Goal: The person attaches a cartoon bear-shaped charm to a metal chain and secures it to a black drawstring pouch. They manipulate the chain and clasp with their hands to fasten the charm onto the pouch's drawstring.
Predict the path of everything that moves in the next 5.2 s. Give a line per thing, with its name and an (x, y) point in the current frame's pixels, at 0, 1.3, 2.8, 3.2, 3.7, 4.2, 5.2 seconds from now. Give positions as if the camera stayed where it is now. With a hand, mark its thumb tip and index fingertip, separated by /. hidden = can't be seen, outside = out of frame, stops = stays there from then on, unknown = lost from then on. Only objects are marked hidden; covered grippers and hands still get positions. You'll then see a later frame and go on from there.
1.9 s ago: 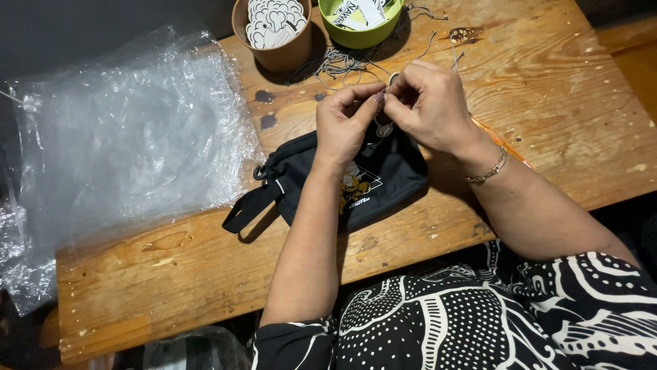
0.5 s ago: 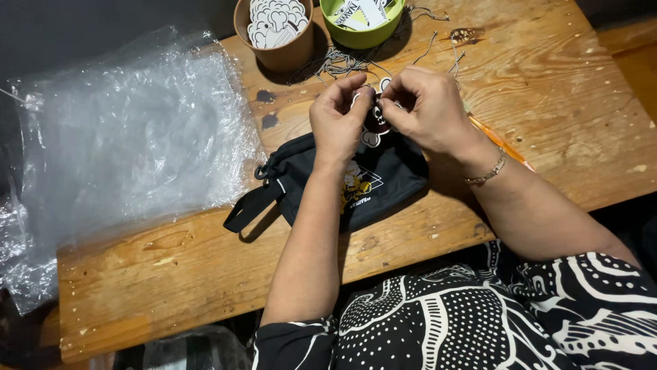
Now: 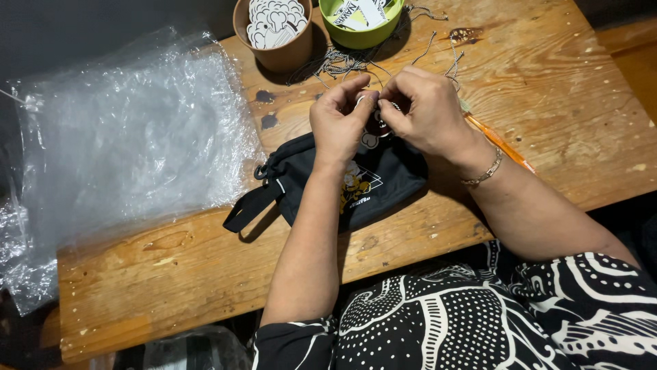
bear-shaped charm with metal chain: (377, 119) (388, 122) (395, 126) (394, 126) (390, 127) (390, 131) (397, 135)
left hand: (374, 93)/(368, 77) (381, 99)/(380, 80) (384, 103)/(386, 101) (381, 101)/(385, 106) (351, 84)/(355, 88) (375, 100)/(370, 95) (389, 116)/(393, 110)

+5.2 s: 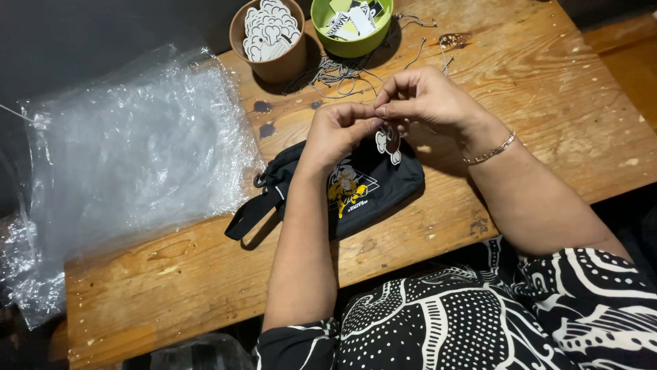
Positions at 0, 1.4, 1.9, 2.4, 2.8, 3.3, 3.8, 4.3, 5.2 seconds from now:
bear-shaped charm with metal chain: (390, 140) (401, 146) (399, 156) (401, 156) (403, 150) (406, 138) (410, 133) (433, 135) (408, 171)
left hand: (381, 122)/(384, 115) (384, 130)/(384, 126) (389, 133)/(388, 134) (399, 143)/(385, 147) (391, 130)/(382, 127) (374, 109)/(357, 95) (376, 93)/(353, 84) (397, 99)/(387, 98) (372, 126)/(369, 120)
right hand: (378, 114)/(379, 109) (373, 114)/(370, 108) (395, 130)/(374, 114) (387, 107)/(384, 116) (382, 109)/(375, 110) (377, 116)/(372, 108) (380, 109)/(377, 104) (415, 110)/(415, 111) (384, 145)/(381, 138)

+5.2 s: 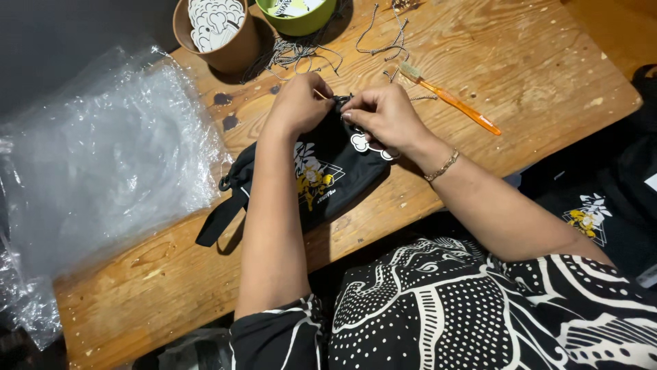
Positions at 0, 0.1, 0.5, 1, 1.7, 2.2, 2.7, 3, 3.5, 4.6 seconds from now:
bear-shaped charm with metal chain: (374, 143) (373, 142) (376, 140) (375, 141) (375, 139) (363, 132) (363, 135) (362, 135) (352, 125) (349, 123)
left hand: (333, 102)/(330, 97) (334, 103)/(332, 98) (326, 100)/(322, 96) (322, 111)/(322, 112) (338, 109)/(333, 111) (335, 110)/(331, 113) (336, 113)/(340, 103) (337, 115)/(342, 108) (332, 104)/(332, 97) (320, 101)/(316, 93)
right hand: (346, 120)/(342, 113) (346, 119)/(343, 113) (347, 116)/(341, 109) (346, 119)/(342, 112) (341, 111)/(339, 102) (341, 97)/(340, 88) (346, 97)/(341, 89) (343, 100)/(339, 91) (329, 92)/(323, 83) (325, 98)/(323, 94)

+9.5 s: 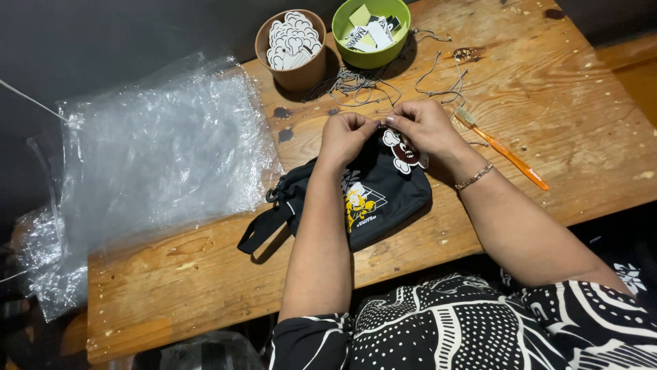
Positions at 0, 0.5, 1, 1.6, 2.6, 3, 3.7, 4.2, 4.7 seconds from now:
right hand: (388, 121)/(387, 124) (381, 125)/(375, 119) (384, 131)/(383, 127) (386, 135)/(387, 135) (377, 135)/(382, 131) stops

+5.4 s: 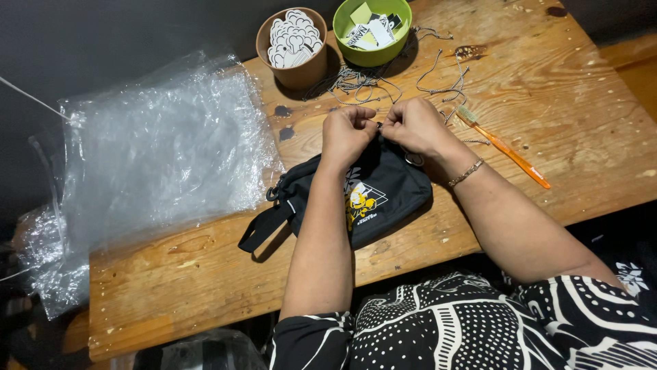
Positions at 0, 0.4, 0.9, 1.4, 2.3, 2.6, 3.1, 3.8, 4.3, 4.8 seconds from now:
right hand: (383, 132)/(389, 131) (381, 129)/(386, 127) (379, 133)/(383, 130) (380, 134)/(385, 134) (381, 128)/(386, 129) (380, 130)/(383, 127) (390, 118)/(391, 123) (380, 132)/(380, 129) (380, 135)/(382, 130) (377, 131)/(376, 127)

